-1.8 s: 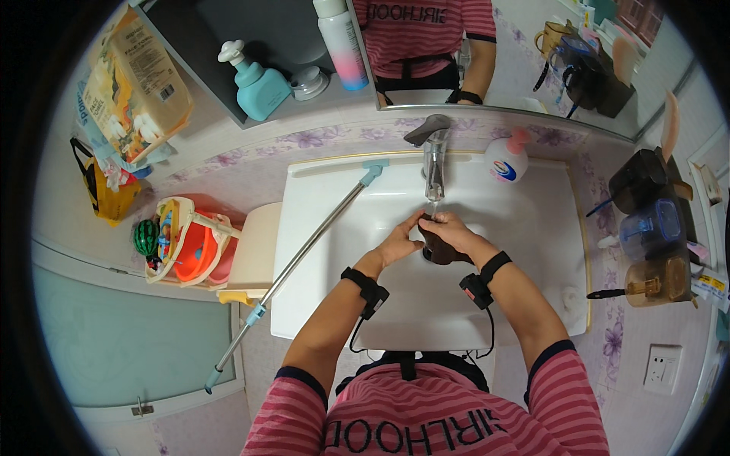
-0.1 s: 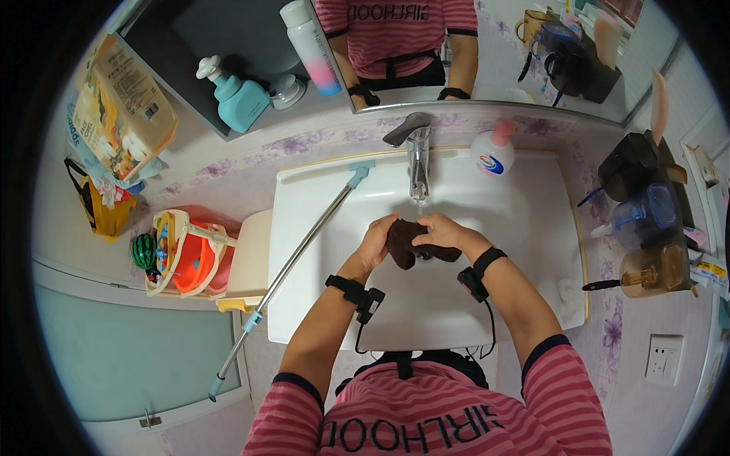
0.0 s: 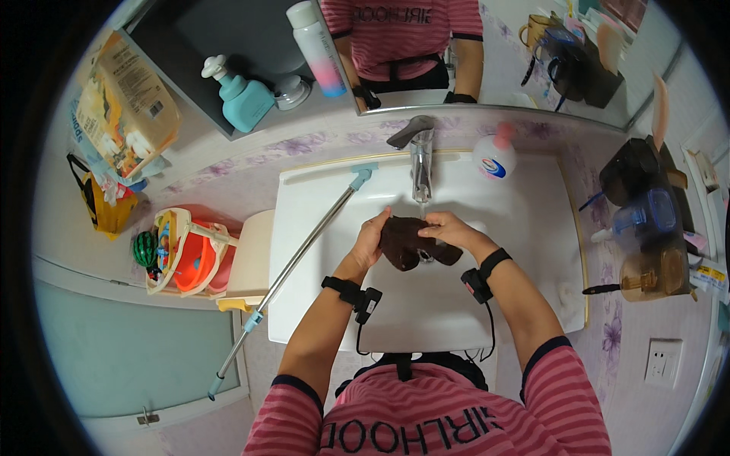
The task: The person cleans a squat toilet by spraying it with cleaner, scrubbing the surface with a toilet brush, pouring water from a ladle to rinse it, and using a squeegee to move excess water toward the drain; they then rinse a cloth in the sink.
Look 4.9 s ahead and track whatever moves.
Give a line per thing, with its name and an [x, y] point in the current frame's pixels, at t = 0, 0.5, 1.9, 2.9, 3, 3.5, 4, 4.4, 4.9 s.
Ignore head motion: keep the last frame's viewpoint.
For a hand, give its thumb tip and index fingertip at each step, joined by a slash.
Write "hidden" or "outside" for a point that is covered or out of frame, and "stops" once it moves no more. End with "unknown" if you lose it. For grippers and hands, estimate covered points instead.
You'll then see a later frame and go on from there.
dark brown cloth: [411, 241] [413, 235] [409, 234] [408, 230] [413, 228] [408, 248] [417, 259] [417, 257] [417, 232]
left hand: [391, 209]/[399, 219] [408, 214]/[411, 222] [388, 205]/[393, 207] [403, 214]/[409, 225] [401, 211]/[409, 219] [408, 215]/[422, 221] [409, 213]/[424, 217] [411, 214]/[421, 218] [406, 218]/[411, 226]
right hand: [420, 231]/[423, 228] [412, 225]/[414, 223] [436, 238]/[435, 232] [424, 235]/[423, 216] [434, 235]/[438, 220] [404, 226]/[412, 218] [408, 218]/[414, 212] [408, 215]/[414, 209] [446, 193]/[440, 198]

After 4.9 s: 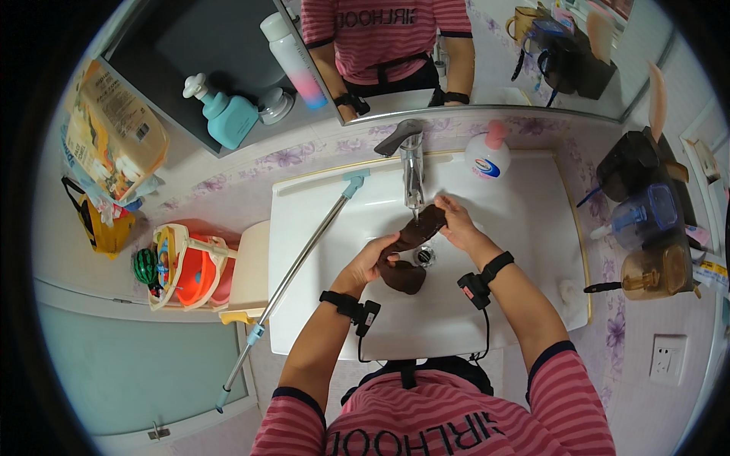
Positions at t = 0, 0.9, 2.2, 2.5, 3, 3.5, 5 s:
dark brown cloth: [408, 243] [404, 266] [419, 251] [411, 252] [420, 246] [401, 248] [377, 265]
left hand: [395, 231]/[402, 238] [387, 227]/[402, 234] [399, 231]/[419, 246] [387, 225]/[404, 231] [415, 228]/[422, 236] [389, 235]/[397, 220] [368, 253]/[374, 257]
right hand: [435, 201]/[430, 206] [393, 241]/[402, 229] [436, 209]/[431, 213] [409, 237]/[414, 227] [430, 209]/[437, 209] [398, 248]/[398, 228] [394, 259]/[376, 281]

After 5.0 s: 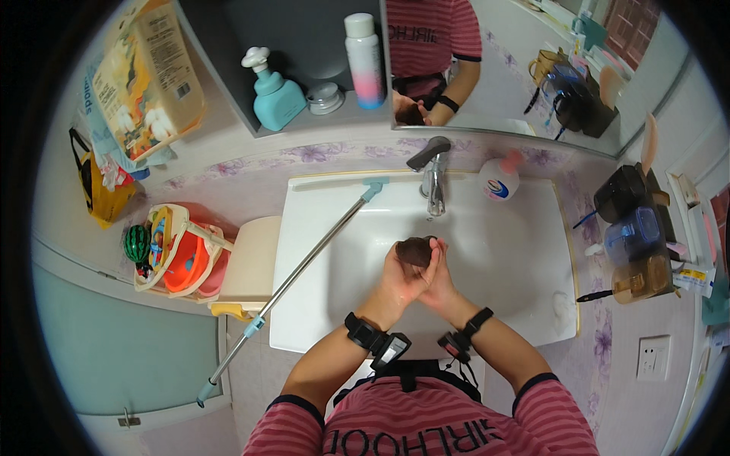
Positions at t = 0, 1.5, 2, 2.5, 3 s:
dark brown cloth: [414, 252] [442, 252] [441, 239] [435, 268] [421, 278]
left hand: [408, 238]/[416, 242] [438, 252]/[450, 261] [442, 285]/[438, 286] [442, 280]/[439, 286] [418, 243]/[435, 255]
right hand: [427, 249]/[409, 268] [452, 223]/[439, 229] [420, 247]/[426, 257] [423, 260]/[428, 268] [466, 253]/[453, 263]

